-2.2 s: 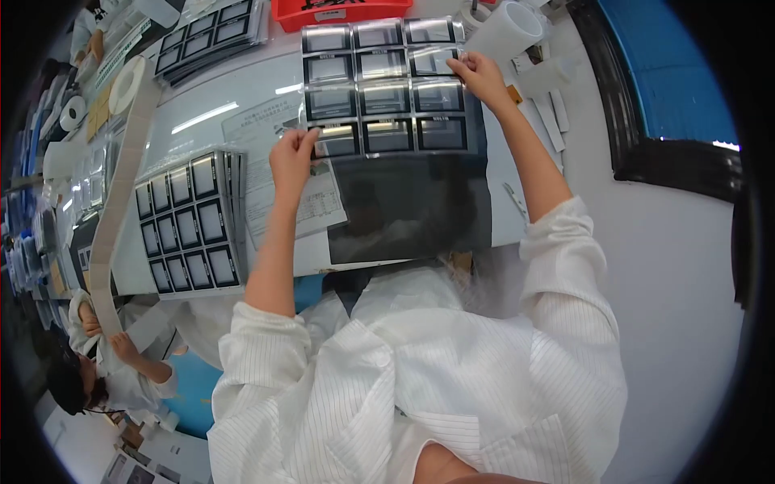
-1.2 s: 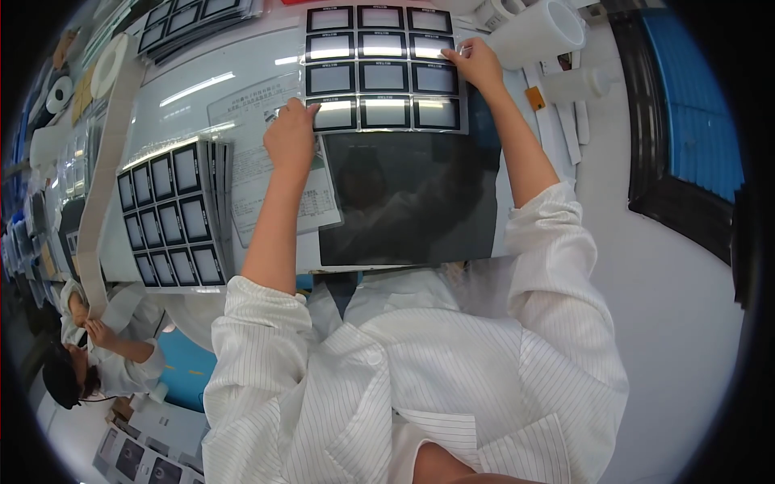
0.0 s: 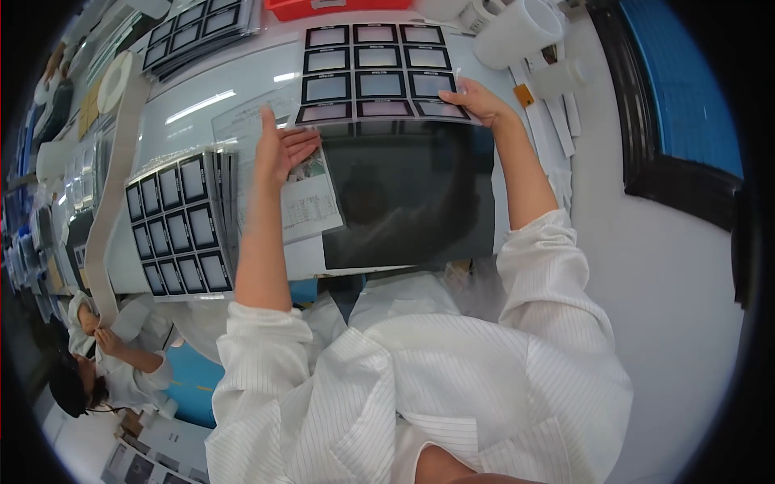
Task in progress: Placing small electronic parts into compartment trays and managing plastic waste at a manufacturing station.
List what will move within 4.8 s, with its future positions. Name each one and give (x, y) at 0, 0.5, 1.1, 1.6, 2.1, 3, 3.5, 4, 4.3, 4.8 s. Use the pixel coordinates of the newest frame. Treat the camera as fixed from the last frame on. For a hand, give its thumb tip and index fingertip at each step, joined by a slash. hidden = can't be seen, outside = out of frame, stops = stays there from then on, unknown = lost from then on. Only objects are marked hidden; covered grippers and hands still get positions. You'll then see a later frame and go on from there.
clear sheet of black frames: (378, 73) (380, 246) (378, 260) (377, 262) (368, 271) (366, 273) (363, 273) (366, 274) (371, 275) (376, 325)
small metal craft knife: (521, 214) (521, 214) (472, 208) (326, 301) (308, 300) (305, 292) (334, 288) (373, 282) (401, 279) (506, 221)
left hand: (266, 108)/(305, 131) (313, 276)/(315, 268) (325, 287)/(335, 287) (324, 287)/(335, 289) (322, 292)/(330, 285) (324, 290)/(329, 289) (324, 291)/(329, 288) (323, 292)/(329, 289) (323, 291)/(328, 287) (326, 307)/(330, 301)
right hand: (440, 94)/(434, 89) (445, 270)/(448, 264) (478, 200)/(481, 197) (342, 280)/(337, 277) (326, 281)/(321, 278) (324, 280)/(320, 276) (350, 278)/(347, 274) (388, 276)/(384, 272) (417, 274)/(413, 271) (507, 224)/(515, 211)

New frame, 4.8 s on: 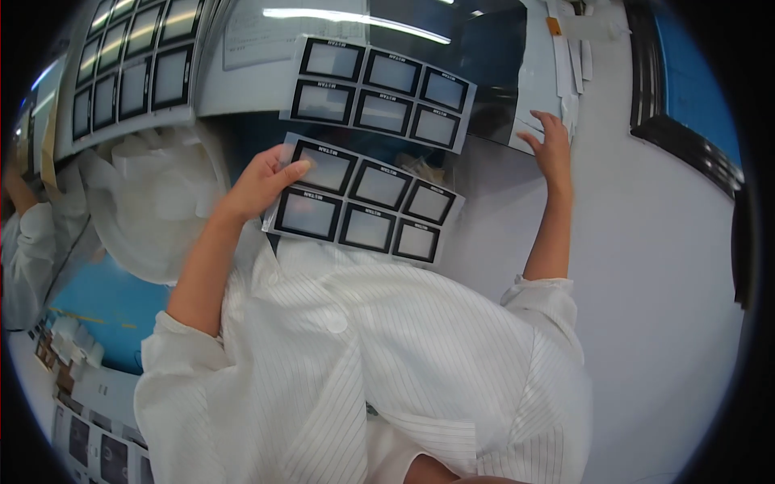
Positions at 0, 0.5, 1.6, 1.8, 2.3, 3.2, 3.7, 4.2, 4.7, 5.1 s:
clear sheet of black frames: (367, 203) (380, 95) hidden hidden hidden hidden hidden hidden hidden hidden
clear sheet of black frames: (133, 60) (133, 60) (133, 60) (133, 60) (133, 60) (133, 60) (137, 45) (144, 42) (142, 47) (148, 49)
left hand: (305, 166)/(309, 162) (308, 65)/(279, 64) (288, 27)/(280, 34) (291, 35)/(282, 42) (289, 36)/(280, 39) (190, 14)/(190, 39) (195, 11)/(193, 35) (196, 10)/(195, 34) (80, 129)/(74, 134) (80, 144)/(82, 148)
right hand: (529, 122)/(537, 113) (442, 118)/(459, 112) unknown

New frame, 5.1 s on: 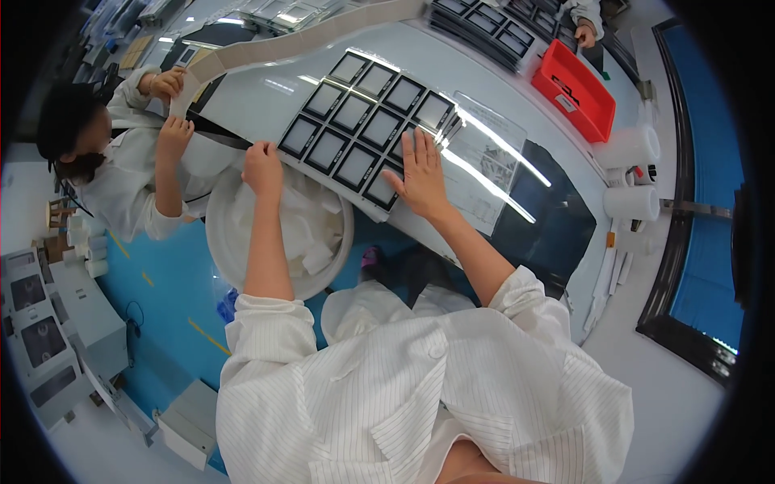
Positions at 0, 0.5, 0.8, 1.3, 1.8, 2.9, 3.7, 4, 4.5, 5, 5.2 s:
clear sheet of black frames: (366, 128) (361, 128) (367, 128) (367, 124) (500, 212) (520, 271) (508, 278) (489, 275) (489, 270) (473, 274) (489, 296)
clear plastic waste lattice: hidden hidden hidden hidden hidden hidden (518, 308) (532, 293) (559, 281) (505, 327) (490, 339)
left hand: (272, 144)/(270, 147) (267, 137)/(268, 148) (272, 138)/(269, 143) (283, 135)/(284, 138) (419, 232)/(422, 226) (461, 284)/(475, 264) (485, 279)/(490, 276) (456, 278)/(462, 272) (463, 258)/(467, 256) (442, 233)/(450, 233) (466, 255)/(473, 251)

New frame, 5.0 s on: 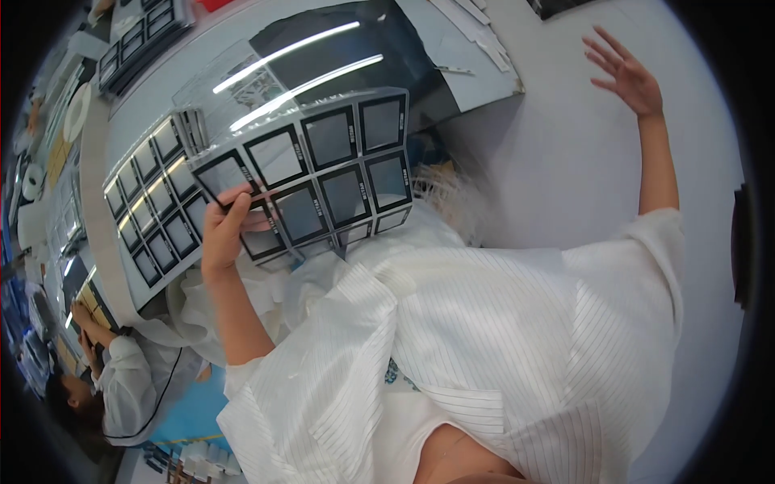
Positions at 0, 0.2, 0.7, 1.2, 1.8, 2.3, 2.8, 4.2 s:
clear sheet of black frames: (309, 179) (316, 183) (309, 166) (293, 32) (299, 36) (302, 29) stops
clear sheet of black frames: (155, 203) (155, 203) (155, 203) (155, 203) (155, 203) (155, 203) (148, 218) (176, 201)
clear plastic waste lattice: (417, 160) (429, 179) (447, 210) hidden hidden hidden hidden hidden
left hand: (247, 195)/(258, 183) (257, 193)/(269, 176) (312, 144)/(322, 129) (249, 77)/(253, 72) (293, 78)/(299, 87) (196, 196)/(184, 194) (196, 197)/(185, 197) (120, 221)/(119, 225)
right hand: (623, 62)/(589, 31) (581, 174)/(566, 152) (433, 238)/(435, 220) (373, 20)/(373, 6) outside (175, 137)/(173, 117) (170, 126)/(173, 109) unknown

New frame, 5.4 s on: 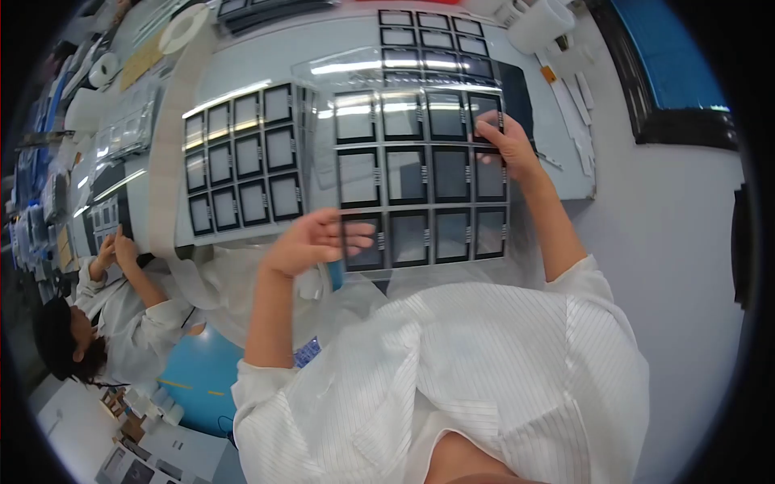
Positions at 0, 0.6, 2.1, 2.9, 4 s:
clear sheet of black frames: (420, 175) (460, 198) (458, 219) (456, 220) (536, 183)
clear plastic waste lattice: hidden hidden (471, 231) (546, 195) hidden
left hand: (338, 245)/(357, 215) (415, 262)/(415, 243) (430, 232)/(432, 226) (408, 214)/(415, 206) (448, 185)/(458, 164)
right hand: (480, 124)/(477, 126) (427, 232)/(435, 196) (477, 237)/(451, 213) (595, 201)/(558, 164) (563, 196)/(537, 175)

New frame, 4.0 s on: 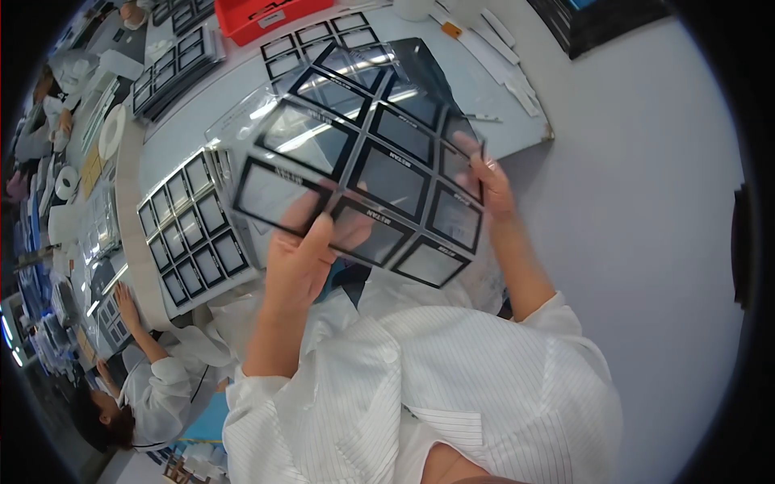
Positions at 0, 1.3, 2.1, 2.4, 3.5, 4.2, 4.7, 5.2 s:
clear sheet of black frames: (363, 167) (329, 69) stops
clear sheet of black frames: (191, 230) (191, 230) (191, 230) (191, 230) (323, 183) (394, 194) (385, 224) (391, 217)
clear plastic waste lattice: hidden hidden hidden hidden hidden hidden (383, 251) (392, 219)
left hand: (308, 203)/(323, 176) (287, 118)/(287, 134) (285, 123)/(275, 135) (229, 192)/(226, 201) (340, 277)/(339, 263) (386, 251)/(392, 243) (374, 260)/(378, 239) (369, 252)/(374, 235)
right hand: (485, 151)/(454, 141) (363, 25)/(371, 31) (332, 46)/(333, 26) (227, 168)/(216, 143) (380, 84)/(375, 72) (390, 184)/(385, 159) (405, 263)/(387, 237) (436, 232)/(389, 218)

